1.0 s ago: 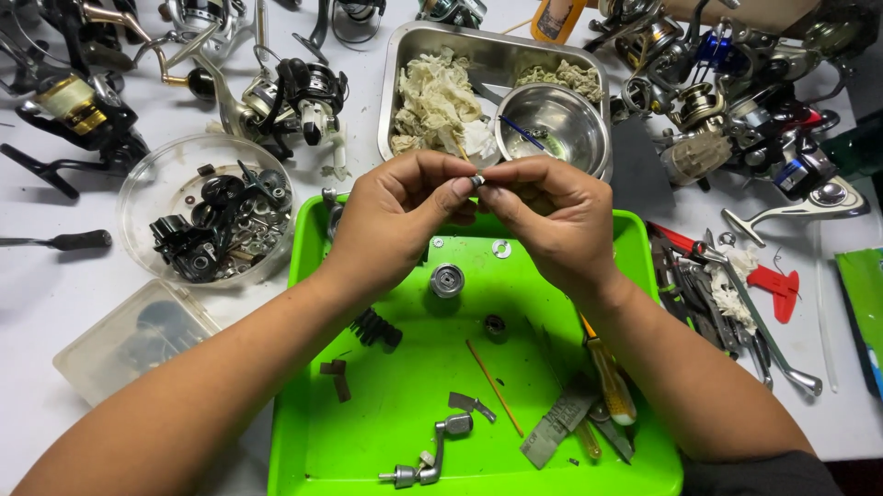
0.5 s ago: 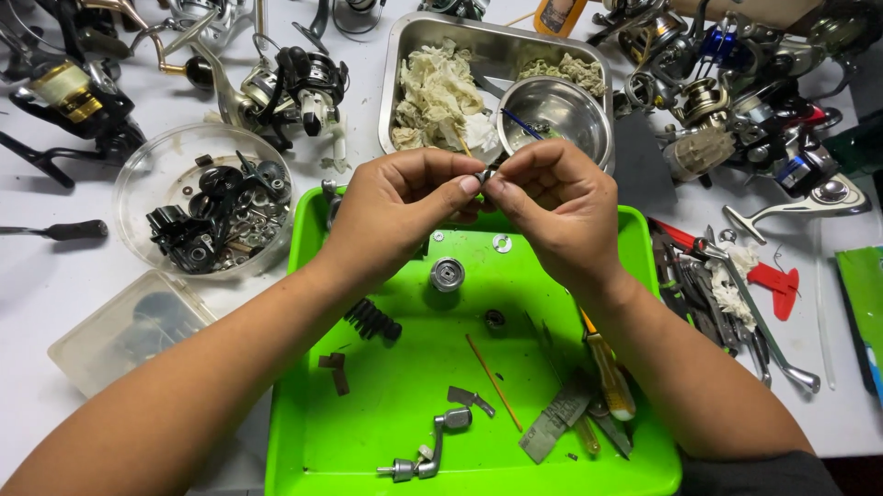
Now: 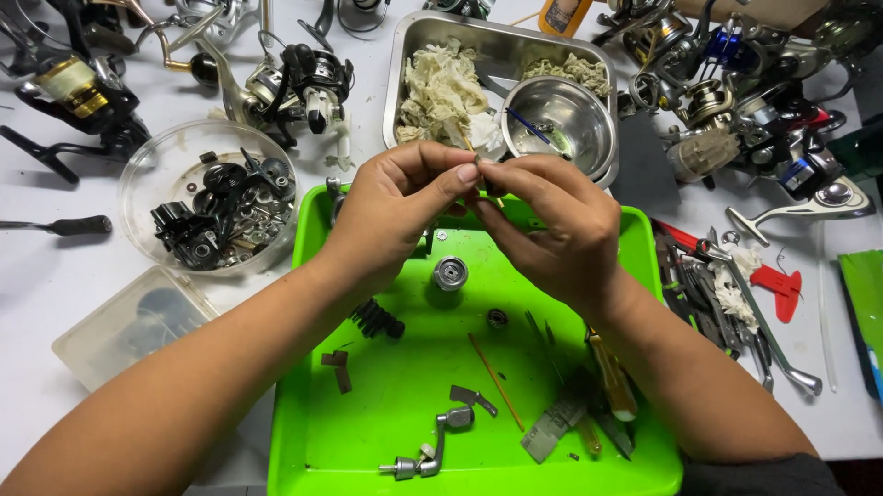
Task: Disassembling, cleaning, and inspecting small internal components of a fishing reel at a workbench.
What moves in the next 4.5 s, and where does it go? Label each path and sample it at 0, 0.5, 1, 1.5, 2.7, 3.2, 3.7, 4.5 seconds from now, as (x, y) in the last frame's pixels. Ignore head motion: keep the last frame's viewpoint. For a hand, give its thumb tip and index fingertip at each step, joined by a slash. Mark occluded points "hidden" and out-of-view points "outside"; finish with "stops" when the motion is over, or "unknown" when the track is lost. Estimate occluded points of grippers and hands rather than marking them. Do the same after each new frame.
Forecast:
small metal reel shaft with bearing: (477, 165) (489, 177) (490, 178) (489, 180) (493, 181) (489, 172) (491, 172) (492, 179)
left hand: (471, 177)/(473, 165) (483, 188)/(493, 176) (487, 194)/(494, 185) (490, 196)/(495, 188) (493, 197)/(497, 187) (489, 189)/(496, 184) (488, 188)/(499, 186) (494, 197)/(496, 188)
right hand: (475, 193)/(484, 165) (493, 186)/(493, 178) (493, 192)/(494, 180) (491, 200)/(492, 185) (497, 195)/(507, 198) (492, 188)/(495, 174) (496, 189)/(499, 177) (498, 192)/(501, 181)

